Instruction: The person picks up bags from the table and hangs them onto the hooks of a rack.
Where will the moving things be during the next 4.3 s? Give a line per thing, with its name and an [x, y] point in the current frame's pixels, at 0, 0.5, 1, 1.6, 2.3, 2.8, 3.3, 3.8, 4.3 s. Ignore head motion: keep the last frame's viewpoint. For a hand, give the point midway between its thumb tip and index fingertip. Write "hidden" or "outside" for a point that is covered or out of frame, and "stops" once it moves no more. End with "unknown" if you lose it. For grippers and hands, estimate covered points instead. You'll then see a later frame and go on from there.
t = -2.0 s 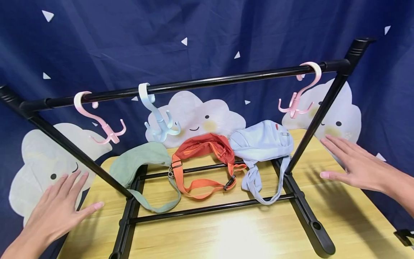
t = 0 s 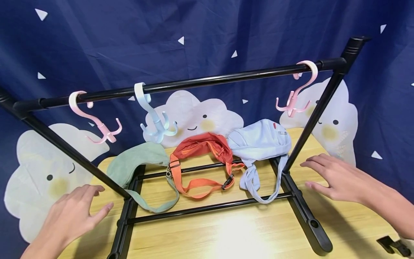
left hand: [105, 200] [113, 198] [121, 197] [134, 195] [151, 188] [164, 186] [177, 186] [186, 187] [196, 187]
right hand: [303, 175] [299, 179] [292, 180] [288, 181] [284, 182] [282, 182] [284, 184] [281, 184] [279, 183]

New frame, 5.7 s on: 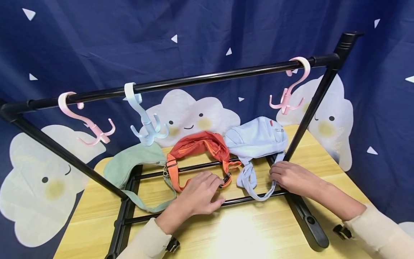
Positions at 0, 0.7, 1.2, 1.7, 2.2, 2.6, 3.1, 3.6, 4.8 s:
left hand: [222, 192] [233, 190] [241, 191] [250, 192] [254, 194] [255, 191] [251, 188] [252, 184] [240, 171]
right hand: [274, 180] [272, 179] [267, 180] [266, 182] [264, 182] [262, 181] [263, 182] [265, 177] [260, 164]

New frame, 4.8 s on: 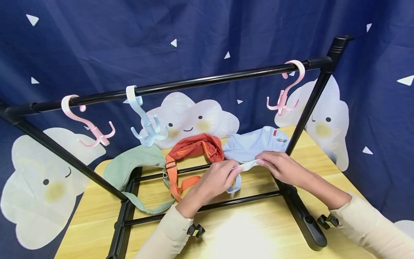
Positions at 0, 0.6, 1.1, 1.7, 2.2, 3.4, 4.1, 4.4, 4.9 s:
light blue waist bag: [256, 145] [257, 145] [258, 146] [260, 145] [262, 144] [268, 141] [267, 145] [266, 145] [265, 140]
left hand: [239, 172] [240, 167] [243, 163] [250, 157] [254, 153] [260, 136] [266, 123] [267, 117] [272, 104]
right hand: [258, 164] [259, 159] [263, 157] [275, 154] [280, 150] [293, 132] [304, 121] [305, 116] [307, 97]

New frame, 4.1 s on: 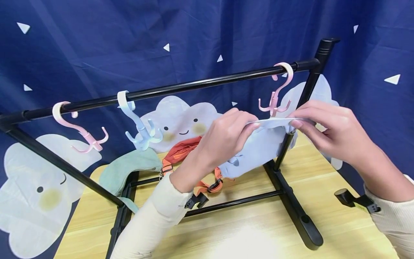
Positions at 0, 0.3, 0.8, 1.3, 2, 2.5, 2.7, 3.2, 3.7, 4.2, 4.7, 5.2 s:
left hand: [257, 125] [258, 118] [263, 105] [268, 100] [265, 100] [266, 104] [266, 105] [264, 105] [263, 108] [262, 111] [262, 115] [263, 116]
right hand: [293, 122] [294, 117] [296, 98] [300, 90] [295, 90] [295, 89] [296, 89] [294, 89] [290, 89] [290, 94] [291, 98] [291, 100]

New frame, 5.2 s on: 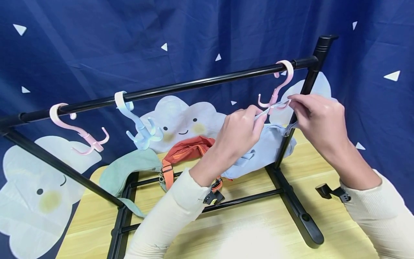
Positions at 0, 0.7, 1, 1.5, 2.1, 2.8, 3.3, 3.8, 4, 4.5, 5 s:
light blue waist bag: [263, 149] [264, 150] [265, 151] [265, 151] [261, 151] [255, 150] [252, 148] stops
left hand: [262, 115] [267, 119] [267, 122] [262, 124] [253, 126] [242, 129] [235, 136] [227, 148] [222, 151] [210, 159] [201, 167]
right hand: [290, 99] [295, 103] [297, 103] [299, 105] [303, 106] [293, 118] [275, 131] [255, 145] [245, 151] [226, 167] [210, 177]

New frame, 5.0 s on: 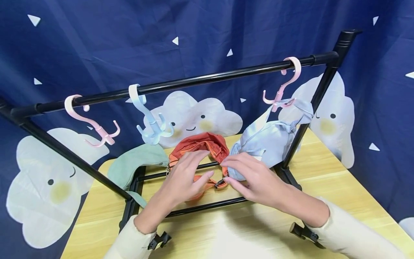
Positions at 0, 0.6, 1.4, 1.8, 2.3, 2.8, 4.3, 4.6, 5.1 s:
left hand: [210, 163] [199, 171] [201, 181] [202, 183] [201, 185] [199, 187] [194, 186] [193, 184] [193, 180]
right hand: [221, 173] [212, 177] [206, 180] [206, 183] [206, 183] [208, 187] [209, 181] [209, 179] [209, 177]

